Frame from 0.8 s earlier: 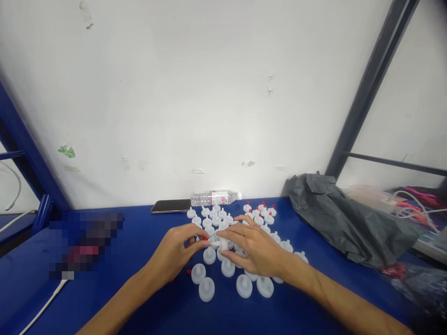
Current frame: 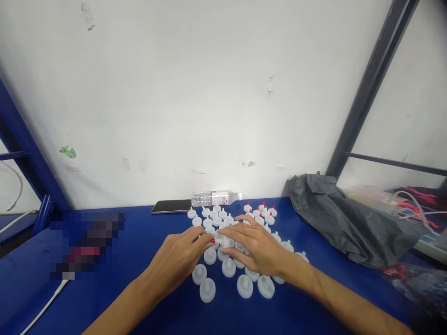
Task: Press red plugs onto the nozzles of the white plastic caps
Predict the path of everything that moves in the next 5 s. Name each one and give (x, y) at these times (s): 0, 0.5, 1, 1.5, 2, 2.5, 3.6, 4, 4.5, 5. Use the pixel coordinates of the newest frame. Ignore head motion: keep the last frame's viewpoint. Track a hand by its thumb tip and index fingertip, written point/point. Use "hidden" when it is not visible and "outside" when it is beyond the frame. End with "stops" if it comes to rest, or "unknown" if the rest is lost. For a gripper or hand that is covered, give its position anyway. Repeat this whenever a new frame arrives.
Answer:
white plastic nozzle cap: (223, 241) (221, 240) (219, 238) (282, 193) (278, 221) stops
white plastic nozzle cap: hidden hidden hidden (247, 224) (247, 224) (248, 223) (250, 219) (245, 225) (230, 241) (227, 248)
small red plug: (212, 240) (234, 223) (254, 207) (273, 193) (278, 215) stops
small red plug: hidden hidden hidden hidden hidden (161, 253) hidden hidden hidden (217, 246)
left hand: (208, 243)/(213, 243) (208, 238)/(208, 250) (206, 235)/(207, 244) (174, 228)/(168, 236) (160, 237)/(154, 245) (157, 258)/(153, 260) (186, 225)/(189, 224) (195, 232)/(200, 230) (207, 246)/(215, 241) (212, 250)/(221, 243)
right hand: (225, 251)/(217, 234) (223, 254)/(216, 231) (224, 243)/(213, 230) (276, 194)/(277, 195) (276, 206)/(282, 209) (247, 221)/(247, 223) (252, 224)/(251, 217) (244, 231)/(239, 222) (226, 254)/(229, 236) (224, 260)/(229, 243)

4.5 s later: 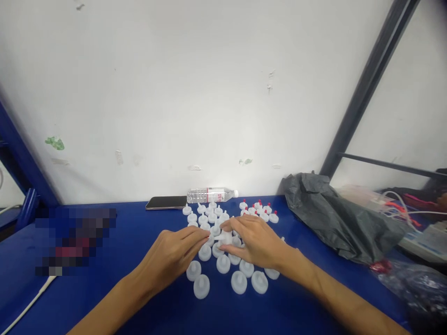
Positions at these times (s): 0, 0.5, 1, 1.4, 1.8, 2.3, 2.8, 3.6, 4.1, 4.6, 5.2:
white plastic nozzle cap: (225, 238) (223, 245) (221, 246) (221, 234) (255, 209) (251, 225) (249, 229) stops
white plastic nozzle cap: (260, 228) (260, 228) (260, 228) (260, 228) (260, 228) (261, 227) (261, 226) (239, 224) (231, 242) (229, 247) (221, 243)
small red plug: hidden (212, 243) (211, 245) (211, 233) (247, 207) (246, 220) (250, 228) stops
left hand: (202, 243)/(210, 238) (207, 247)/(216, 240) (201, 244)/(211, 250) (203, 237)/(205, 239) (172, 218)/(176, 219) (166, 231)/(150, 242) (160, 239)/(153, 247) (182, 224)/(191, 221) (199, 247)/(222, 240) unknown
right hand: (221, 251)/(224, 233) (219, 257)/(224, 240) (219, 256)/(221, 241) (220, 239)/(214, 230) (245, 208)/(248, 206) (246, 221)/(251, 224) (259, 222)/(262, 223) (233, 230)/(233, 222) (220, 268)/(230, 244) (219, 273)/(227, 245) (220, 256)/(218, 235)

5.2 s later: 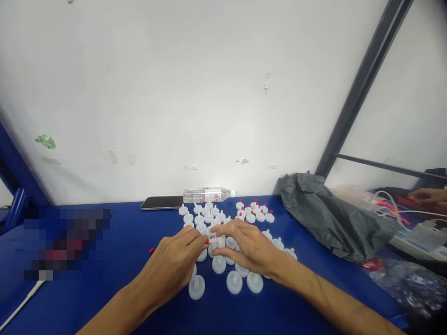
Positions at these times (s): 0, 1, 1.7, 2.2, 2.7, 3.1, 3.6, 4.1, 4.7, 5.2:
white plastic nozzle cap: (217, 243) (231, 221) (261, 222) (259, 226) stops
white plastic nozzle cap: (234, 232) (234, 232) (234, 232) (234, 232) (235, 231) (232, 209) (230, 229) (224, 244) (224, 245) (220, 244)
small red plug: (207, 242) (222, 219) (264, 211) hidden hidden hidden hidden hidden hidden hidden
small red plug: hidden hidden hidden (151, 250) (158, 246) (161, 241) (166, 224) hidden hidden (207, 241)
left hand: (200, 243)/(206, 249) (187, 226)/(188, 231) (160, 237)/(136, 249) (154, 250)/(144, 250) (161, 246)/(151, 251) (160, 240)/(156, 243) (169, 227)/(172, 227) (203, 249)/(219, 243) (196, 251)/(219, 244) (204, 245)/(207, 247)
right hand: (216, 256)/(214, 235) (227, 225)/(223, 219) (259, 217)/(263, 217) (243, 211)/(243, 213) (236, 229)/(236, 228) (239, 212)/(237, 214) (225, 238)/(226, 224) (216, 261)/(220, 241) (215, 262)/(218, 242) (218, 255)/(216, 239)

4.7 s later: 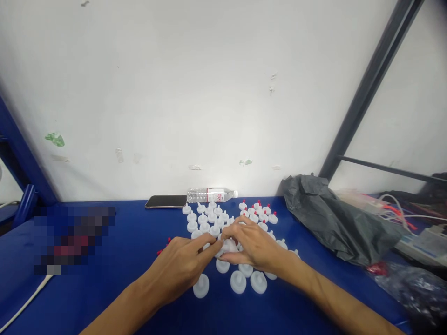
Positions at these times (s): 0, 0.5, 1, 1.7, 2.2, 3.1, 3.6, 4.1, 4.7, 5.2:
white plastic nozzle cap: (228, 245) (225, 243) (222, 245) (222, 246) (271, 196) (275, 227) stops
white plastic nozzle cap: (270, 237) (270, 237) (270, 237) (270, 237) (270, 237) (270, 236) (265, 215) (233, 240) (235, 247) (228, 239)
small red plug: hidden (213, 240) hidden hidden (263, 197) hidden hidden (277, 221) stops
left hand: (201, 249)/(223, 243) (209, 244)/(211, 246) (202, 252)/(209, 261) (200, 248)/(209, 254) (172, 221)/(163, 235) (171, 236)/(172, 238) (172, 227)/(170, 233) (193, 235)/(207, 230) (202, 257)/(229, 252) (199, 253)/(224, 245)
right hand: (219, 261)/(223, 241) (223, 254)/(221, 238) (224, 263)/(218, 247) (224, 252)/(211, 239) (263, 200)/(263, 199) (278, 242)/(270, 232) (261, 222)/(266, 221) (226, 254)/(228, 238) (224, 254)/(230, 249) (225, 250)/(229, 245)

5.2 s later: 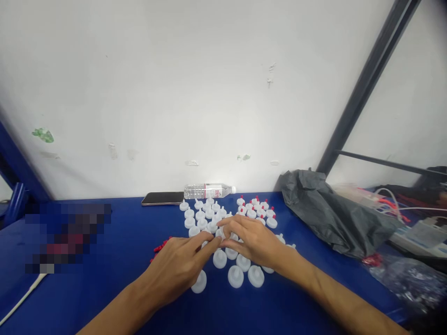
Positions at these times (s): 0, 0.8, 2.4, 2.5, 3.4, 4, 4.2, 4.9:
white plastic nozzle cap: (225, 234) (218, 239) hidden hidden (215, 225) (212, 237) (214, 244) (216, 246)
small red plug: hidden hidden hidden hidden hidden (211, 247) (214, 254) (216, 257)
left hand: (195, 249)/(221, 241) (190, 241)/(213, 235) (200, 244)/(214, 236) (200, 244)/(214, 236) (201, 234)/(208, 225) (214, 249)/(210, 225) (219, 257)/(215, 223) (219, 262)/(215, 229)
right hand: (222, 246)/(226, 241) (219, 249)/(222, 246) (214, 274)/(196, 260) (215, 273)/(196, 259) (226, 242)/(219, 226) (208, 276)/(206, 227) (206, 276)/(204, 232) (208, 280)/(205, 234)

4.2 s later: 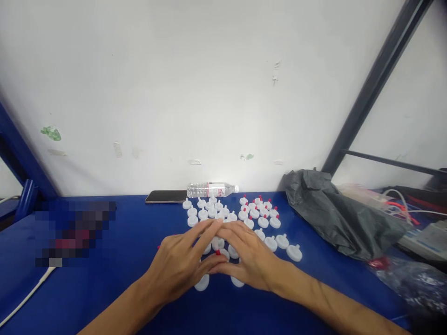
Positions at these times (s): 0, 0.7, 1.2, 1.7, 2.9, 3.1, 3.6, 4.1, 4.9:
white plastic nozzle cap: (218, 243) (219, 244) (240, 215) (284, 181) hidden hidden (284, 221) hidden hidden
white plastic nozzle cap: (282, 241) (282, 241) (282, 241) (282, 241) (282, 241) (279, 239) (268, 214) (263, 198) (253, 211)
small red plug: (218, 252) (219, 256) (237, 206) (282, 175) hidden hidden hidden hidden hidden
left hand: (222, 255)/(219, 222) (223, 261)/(219, 227) (197, 227)/(205, 216) (182, 212)/(188, 205) unknown
right hand: (210, 274)/(208, 231) (211, 278)/(209, 232) (236, 222)/(234, 207) (283, 182)/(282, 176) (288, 237)/(278, 229) (283, 239)/(279, 236) (271, 207)/(274, 213) (259, 196)/(266, 201) (250, 209)/(257, 210)

